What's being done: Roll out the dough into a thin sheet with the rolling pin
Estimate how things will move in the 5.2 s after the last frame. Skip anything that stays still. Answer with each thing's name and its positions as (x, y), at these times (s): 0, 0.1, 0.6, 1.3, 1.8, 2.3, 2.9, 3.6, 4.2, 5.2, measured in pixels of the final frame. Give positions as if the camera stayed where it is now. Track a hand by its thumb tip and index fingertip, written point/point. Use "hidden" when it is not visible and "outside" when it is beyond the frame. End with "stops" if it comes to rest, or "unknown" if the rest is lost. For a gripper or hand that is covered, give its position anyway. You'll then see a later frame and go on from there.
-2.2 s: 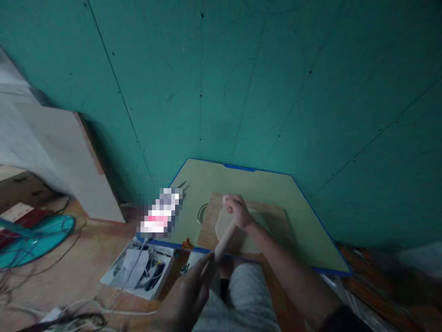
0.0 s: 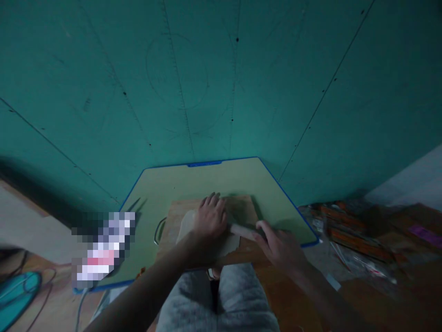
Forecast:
wooden rolling pin: (232, 228) (223, 227) (225, 221) (227, 222) (229, 212) (226, 222) (231, 220) (206, 227) (201, 218) (199, 217)
left hand: (223, 209)/(224, 202) (211, 211)/(211, 204) (217, 199)/(219, 189) (217, 202)/(217, 193) (223, 188)/(223, 185) (221, 199)/(222, 192) (227, 193)/(226, 190) (205, 235)/(198, 215) (205, 221)/(193, 206) (206, 221)/(190, 201)
right hand: (252, 230)/(253, 230) (245, 232)/(246, 233) (239, 219)/(243, 208) (237, 231)/(239, 214) (240, 215)/(241, 201) (233, 247)/(233, 220) (245, 236)/(240, 214) (213, 237)/(208, 212) (206, 216)/(203, 202) (205, 212)/(202, 200)

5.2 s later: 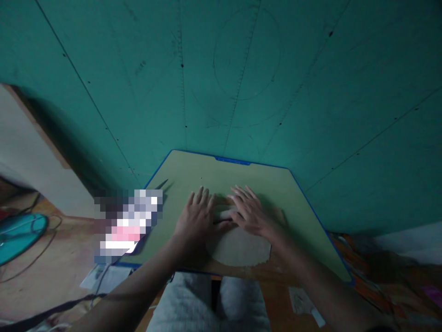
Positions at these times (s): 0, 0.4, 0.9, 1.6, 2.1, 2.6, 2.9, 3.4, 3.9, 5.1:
wooden rolling pin: (222, 215) (225, 217) (223, 208) (225, 228) (221, 212) (219, 213) (219, 207) (240, 237) (243, 241) (239, 231)
left hand: (231, 222)/(215, 196) (234, 225)/(218, 197) (227, 205)/(215, 188) (227, 244)/(215, 212) (226, 220)/(215, 192) (229, 228)/(211, 192) (224, 215)/(210, 188) (236, 262)/(240, 241) (257, 278)/(248, 236) (252, 262)/(232, 222)
right hand: (229, 212)/(226, 198) (236, 216)/(233, 200) (232, 200)/(228, 192) (237, 244)/(233, 216) (227, 208)/(225, 190) (230, 204)/(227, 189) (225, 194)/(224, 183) (250, 234)/(243, 219) (239, 220)/(230, 201) (245, 230)/(239, 208)

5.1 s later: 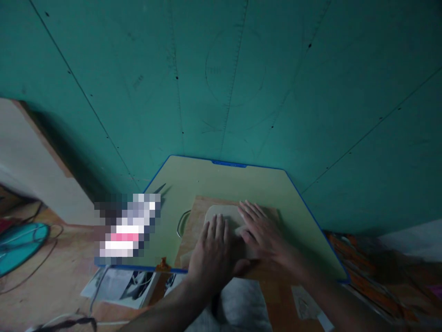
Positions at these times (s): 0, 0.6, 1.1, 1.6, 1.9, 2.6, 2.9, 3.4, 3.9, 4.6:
wooden rolling pin: (236, 232) (234, 231) (226, 216) (230, 228) (232, 227) (226, 223) (229, 239) (229, 226) (224, 236) (226, 235)
left hand: (249, 263)/(229, 224) (246, 263)/(232, 225) (228, 198)/(223, 194) (224, 220)/(222, 202) (226, 223)/(221, 214) (218, 212)/(217, 196) (221, 238)/(217, 219) (218, 212)/(217, 202) (218, 227)/(214, 213) (223, 214)/(218, 200)
right hand: (242, 231)/(236, 209) (241, 233)/(234, 212) (234, 204)/(231, 191) (239, 231)/(239, 209) (239, 230)/(236, 214) (235, 220)/(235, 205) (244, 254)/(240, 225) (238, 216)/(233, 204) (227, 210)/(227, 197) unknown

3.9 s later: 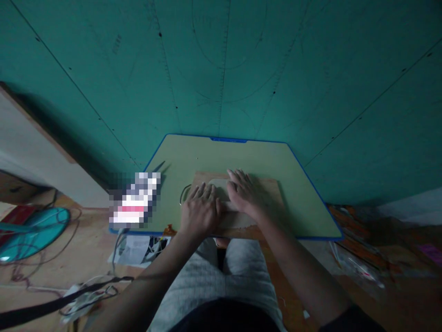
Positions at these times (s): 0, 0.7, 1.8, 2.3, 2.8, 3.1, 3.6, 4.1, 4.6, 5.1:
wooden rolling pin: (225, 207) (228, 206) (224, 213) (227, 229) (229, 220) (237, 226) (241, 219) (245, 215) (257, 227) (231, 211)
left hand: (219, 198)/(214, 187) (223, 187)/(219, 175) (218, 204)/(212, 190) (217, 243)/(221, 222) (199, 254)/(227, 224) (205, 278)/(240, 237) (213, 269)/(249, 237) (216, 265)/(248, 227) (241, 283)/(272, 245) (205, 225)/(225, 203)

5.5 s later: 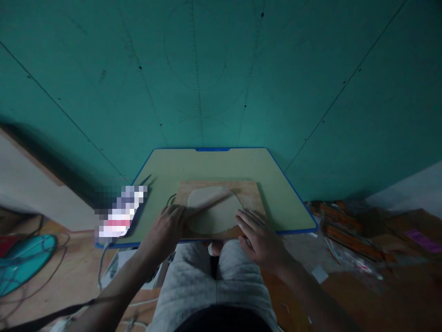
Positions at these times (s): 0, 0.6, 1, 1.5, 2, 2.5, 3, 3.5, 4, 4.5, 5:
wooden rolling pin: (202, 206) (175, 199) (168, 198) (167, 200) (167, 199) (202, 206) (200, 201) (190, 215) (202, 204) (200, 209) (188, 224)
left hand: (184, 216)/(191, 212) (159, 212)/(164, 211) (153, 215)/(158, 214) (150, 219)/(155, 216) (149, 220)/(154, 215) (189, 207)/(195, 205) (192, 187)/(192, 184) (183, 205)/(181, 193) (197, 190)/(195, 182) (195, 196)/(193, 185) (184, 221)/(186, 212)
right hand: (243, 236)/(233, 220) (215, 255)/(205, 234) (227, 233)/(218, 221) (232, 223)/(222, 216) (209, 235)/(204, 214) (216, 179)/(211, 181) (200, 200)/(201, 187) (192, 207)/(197, 192) (203, 198)/(202, 187) (204, 196)/(202, 181) (192, 216)/(190, 196)

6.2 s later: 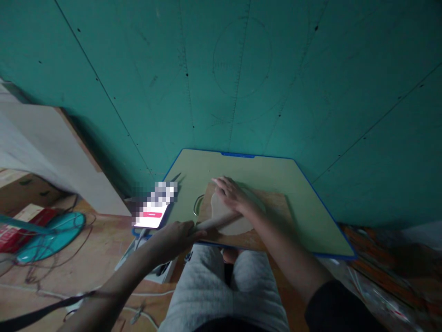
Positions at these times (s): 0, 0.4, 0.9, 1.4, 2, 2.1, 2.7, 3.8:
wooden rolling pin: (215, 222) (217, 232) (228, 211) (239, 208) (244, 217) (247, 220) (270, 238) hidden
left hand: (200, 233)/(191, 239) (204, 249)/(197, 252) (213, 203)/(203, 212) (231, 202)/(227, 202) (241, 226)/(237, 207) (242, 237)/(241, 215) (238, 205)/(231, 195) (278, 253)/(257, 283)
right hand: (216, 187)/(210, 181) (219, 204)/(214, 190) (245, 191)/(238, 181) (248, 188)/(246, 181) (255, 204)/(252, 192) (259, 209)/(255, 198) (299, 211)/(291, 217) unknown

